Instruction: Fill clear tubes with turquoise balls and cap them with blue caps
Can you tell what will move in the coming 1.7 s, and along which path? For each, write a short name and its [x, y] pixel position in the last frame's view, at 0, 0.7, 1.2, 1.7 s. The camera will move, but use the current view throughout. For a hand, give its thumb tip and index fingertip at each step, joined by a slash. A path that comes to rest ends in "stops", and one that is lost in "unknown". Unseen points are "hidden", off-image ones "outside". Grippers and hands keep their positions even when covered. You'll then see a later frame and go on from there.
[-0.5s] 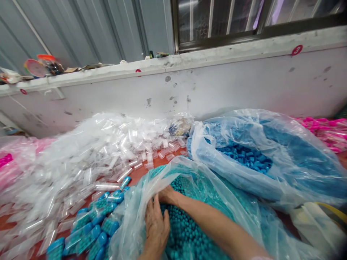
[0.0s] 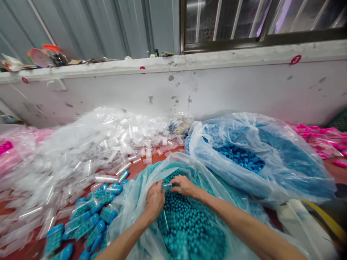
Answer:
clear plastic tube: [168, 186] [180, 185] [173, 189] [172, 194]
left hand: [162, 192]/[164, 183] [171, 191]/[170, 191] [170, 196]/[172, 191] [170, 203]/[171, 197]
right hand: [170, 190]/[168, 187] [179, 174]/[177, 176] [176, 187]/[171, 183] [177, 191]/[171, 189]

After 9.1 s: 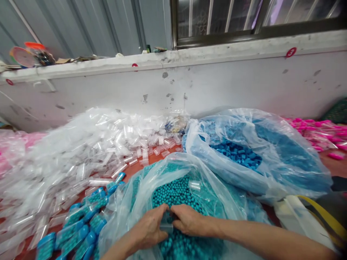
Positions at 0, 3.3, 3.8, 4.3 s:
right hand: [175, 223]/[172, 221] [168, 178]/[170, 185] [164, 178]/[163, 186] [163, 193]/[160, 190]

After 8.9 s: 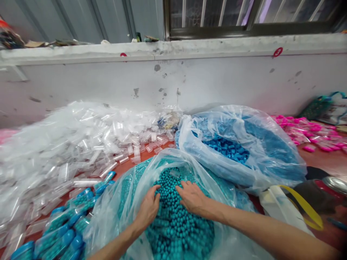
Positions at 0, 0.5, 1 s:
left hand: [158, 193]/[161, 186] [161, 178]/[158, 170] [159, 189]/[164, 179]
right hand: [182, 201]/[178, 197] [168, 196]/[166, 190] [178, 190]/[174, 186]

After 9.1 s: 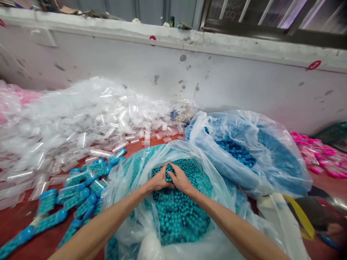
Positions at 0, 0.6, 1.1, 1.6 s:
plastic bag of turquoise balls: [173, 199] [173, 199] [173, 199] [178, 187]
left hand: [172, 186]/[170, 163] [173, 187]/[175, 178] [175, 180]/[176, 176] [196, 190]/[200, 182]
right hand: [169, 172]/[167, 163] [176, 188]/[170, 181] [185, 194]/[182, 191] [215, 199]/[208, 193]

